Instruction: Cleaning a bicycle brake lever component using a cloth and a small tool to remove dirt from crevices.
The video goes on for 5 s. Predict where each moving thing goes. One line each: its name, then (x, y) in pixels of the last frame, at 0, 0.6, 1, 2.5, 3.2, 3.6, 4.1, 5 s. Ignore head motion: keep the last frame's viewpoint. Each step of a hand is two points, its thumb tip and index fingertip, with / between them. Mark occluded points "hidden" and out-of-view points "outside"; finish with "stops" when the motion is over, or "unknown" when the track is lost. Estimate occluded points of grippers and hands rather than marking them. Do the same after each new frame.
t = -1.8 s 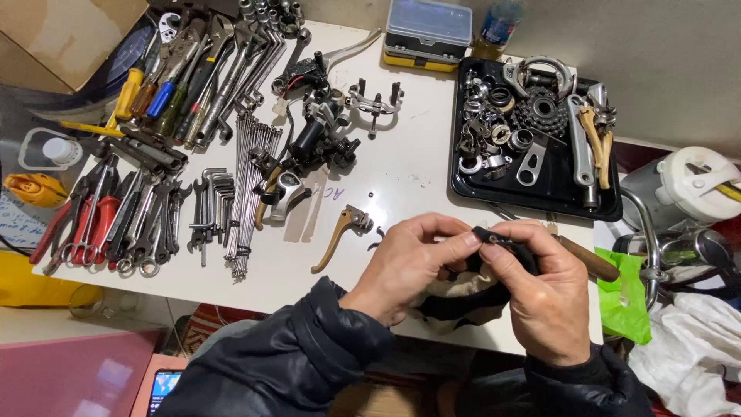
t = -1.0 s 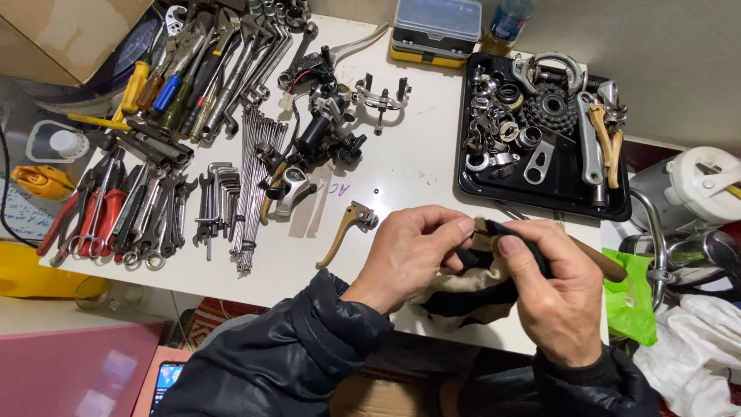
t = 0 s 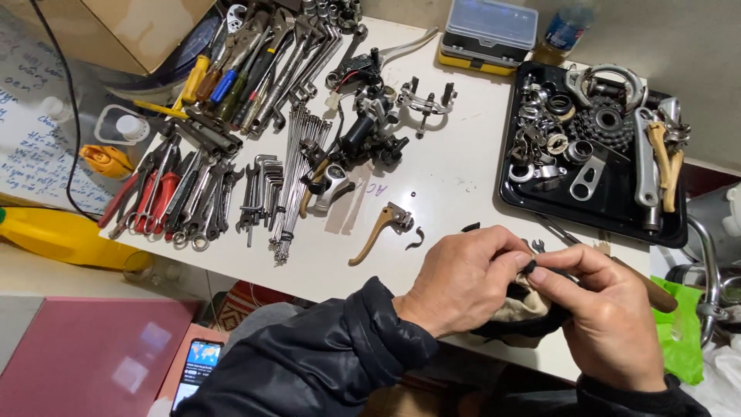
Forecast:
black and beige cloth: (521, 309) (526, 312) (521, 311) (511, 305) (515, 306) (511, 307) (510, 308) (506, 310)
left hand: (524, 253)/(526, 258) (521, 262)/(516, 262) (518, 254)/(510, 263) (514, 245)/(503, 273) (516, 256)/(512, 264) (524, 263)/(512, 284) (519, 264)/(516, 279) (510, 263)/(511, 271)
right hand: (535, 276)/(538, 262) (536, 278)/(540, 271) (531, 274)/(533, 262) (530, 266)/(533, 255) (528, 272)/(531, 251) (533, 272)/(528, 260) (529, 272)/(524, 262) (523, 280)/(521, 268)

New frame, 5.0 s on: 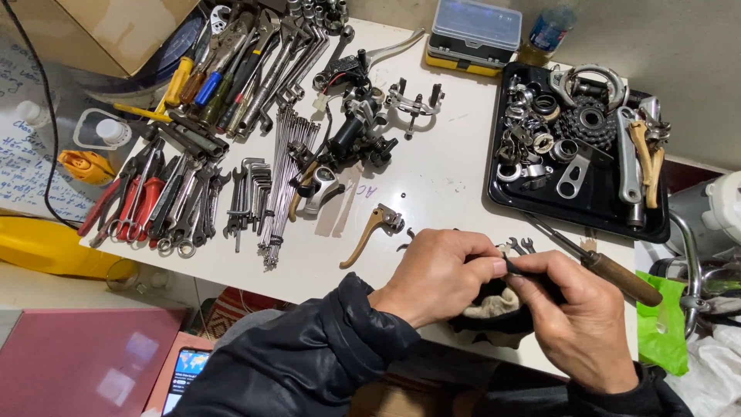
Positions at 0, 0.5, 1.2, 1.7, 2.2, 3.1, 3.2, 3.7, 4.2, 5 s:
black and beige cloth: (498, 308) (499, 305) (503, 312) (502, 296) (512, 304) (516, 288) (506, 293) (518, 290) (514, 303) (502, 300)
left hand: (501, 262)/(502, 270) (497, 257)/(502, 264) (503, 270)/(486, 279) (500, 249)/(499, 269) (504, 260)/(502, 265) (500, 255)/(503, 261) (503, 259)/(503, 263) (509, 257)/(506, 254) (509, 260)/(508, 256) (494, 238)/(512, 232)
right hand: (514, 278)/(512, 267) (524, 276)/(512, 259) (513, 274)/(505, 267) (533, 257)/(531, 246) (523, 263)/(522, 255) (552, 257)/(552, 244) (525, 265)/(522, 252) (537, 253)/(541, 241) (527, 261)/(529, 255) (526, 260)/(524, 246)

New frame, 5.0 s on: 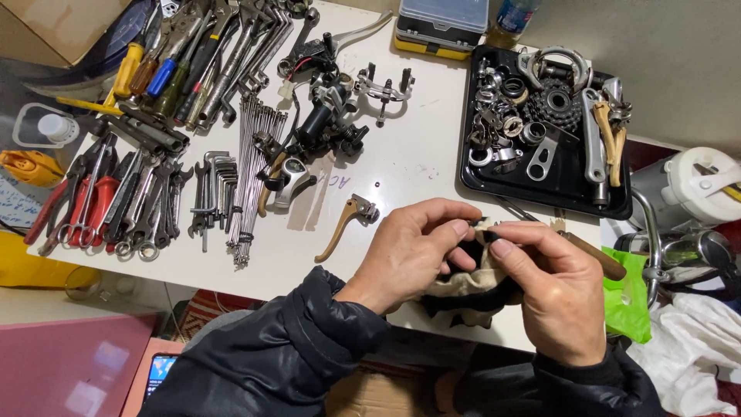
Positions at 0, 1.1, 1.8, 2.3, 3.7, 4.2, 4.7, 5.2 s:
black and beige cloth: (475, 286) (482, 297) (480, 298) (485, 299) (490, 286) (486, 291) (473, 292) (490, 279)
small screw: (479, 226) (487, 241) (490, 247) (498, 248) (491, 239) (486, 241) (482, 243) (478, 244)
left hand: (465, 226)/(483, 218) (484, 238)/(488, 249) (482, 245)/(483, 267) (493, 249)/(491, 256) (482, 228)/(482, 257) (482, 242)/(471, 258) (469, 242)/(470, 266) (470, 248)/(470, 255)
right hand: (497, 245)/(495, 232) (495, 251)/(492, 232) (496, 260)/(497, 245) (501, 261)/(497, 245) (513, 253)/(518, 238) (500, 253)/(503, 246) (488, 255)/(486, 244) (504, 243)/(508, 234)

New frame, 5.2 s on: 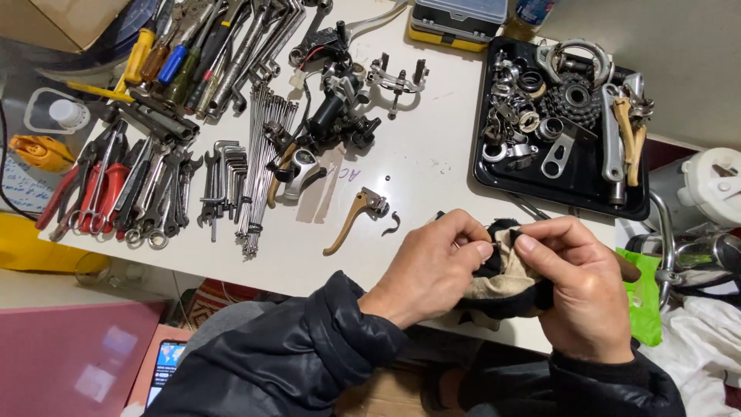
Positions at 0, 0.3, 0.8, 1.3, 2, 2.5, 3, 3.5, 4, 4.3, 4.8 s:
black and beige cloth: (505, 278) (496, 284) (498, 287) (500, 290) (497, 297) (495, 280) (481, 271) (481, 266) (473, 266) (480, 259) (493, 259)
small screw: (494, 242) (496, 243) (499, 242) (498, 245) (502, 250) hidden hidden hidden (391, 238) stops
left hand: (486, 246)/(486, 252) (489, 250)/(488, 257) (491, 242)/(489, 268) (494, 243)/(491, 262) (496, 246)/(492, 270) (482, 236)/(477, 252) (374, 242)/(378, 250) (383, 239)/(391, 254) (377, 171)/(377, 174) (377, 172)/(382, 173) (378, 167)/(376, 176)
right hand: (521, 242)/(526, 232) (506, 252)/(506, 244) (510, 257)/(515, 243) (513, 252)/(508, 236) (512, 261)/(513, 247) (516, 240)/(524, 224) (541, 227)/(547, 214) (530, 229)/(538, 214) (520, 247)/(512, 234) (535, 229)/(534, 214) (560, 223)/(552, 203)

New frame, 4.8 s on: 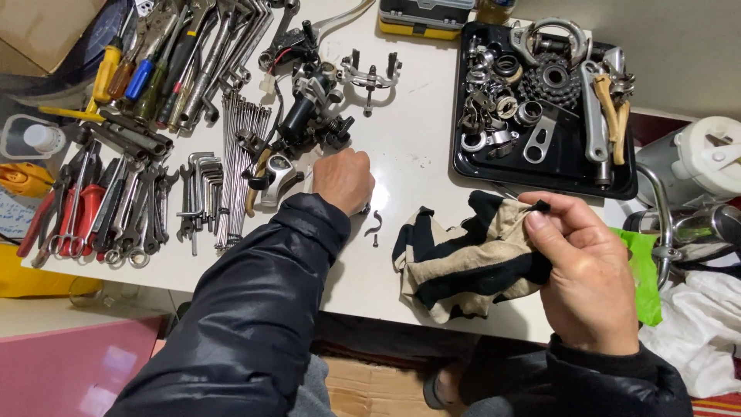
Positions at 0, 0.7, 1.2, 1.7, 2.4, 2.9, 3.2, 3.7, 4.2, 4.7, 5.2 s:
black and beige cloth: (469, 257) (472, 276) (471, 278) (466, 281) (476, 282) (472, 283) (478, 282) (473, 285) (477, 279) (465, 284) (472, 284)
left hand: (357, 169)/(356, 178) (491, 213)/(488, 231) (496, 225)/(499, 229) (495, 232)/(492, 238) (498, 235)/(496, 247) (488, 227)/(491, 237) (491, 232)/(489, 241) (489, 229)/(491, 237) (489, 219)/(490, 234) (486, 225)/(492, 227) (489, 224)/(498, 229)
right hand: (532, 216)/(524, 196) (512, 229)/(505, 206) (512, 226)/(509, 219) (507, 233)/(498, 223) (516, 225)/(519, 213) (504, 231)/(510, 219) (509, 228)/(520, 214) (500, 229)/(509, 216) (515, 223)/(517, 216) (494, 229)/(501, 224) (500, 227)/(507, 220)

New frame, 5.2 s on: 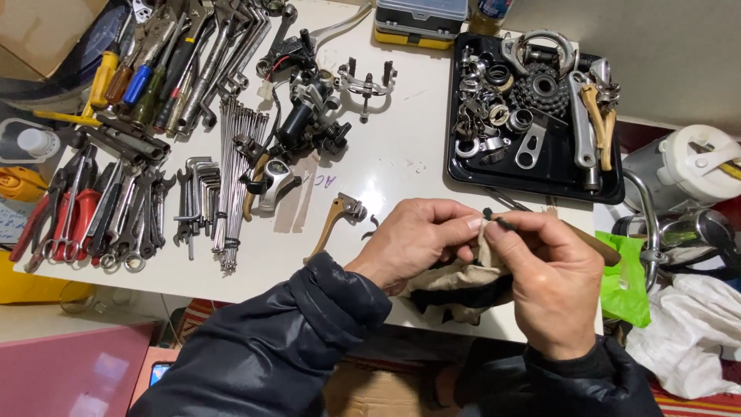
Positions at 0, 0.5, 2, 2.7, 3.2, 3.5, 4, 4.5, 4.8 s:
left hand: (481, 223)/(490, 228) (482, 221)/(490, 227) (483, 225)/(487, 235) (476, 225)/(479, 232) (477, 227)/(487, 221) (485, 233)/(492, 232) (477, 222)/(490, 221) (474, 228)/(486, 236) (474, 235)/(481, 242)
right hand: (491, 226)/(499, 219) (493, 226)/(498, 217) (505, 222)/(511, 220) (491, 229)/(494, 223) (522, 220)/(530, 210) (506, 215)/(513, 210) (513, 218)/(520, 207) (510, 215)/(512, 213) (492, 226)/(495, 221)

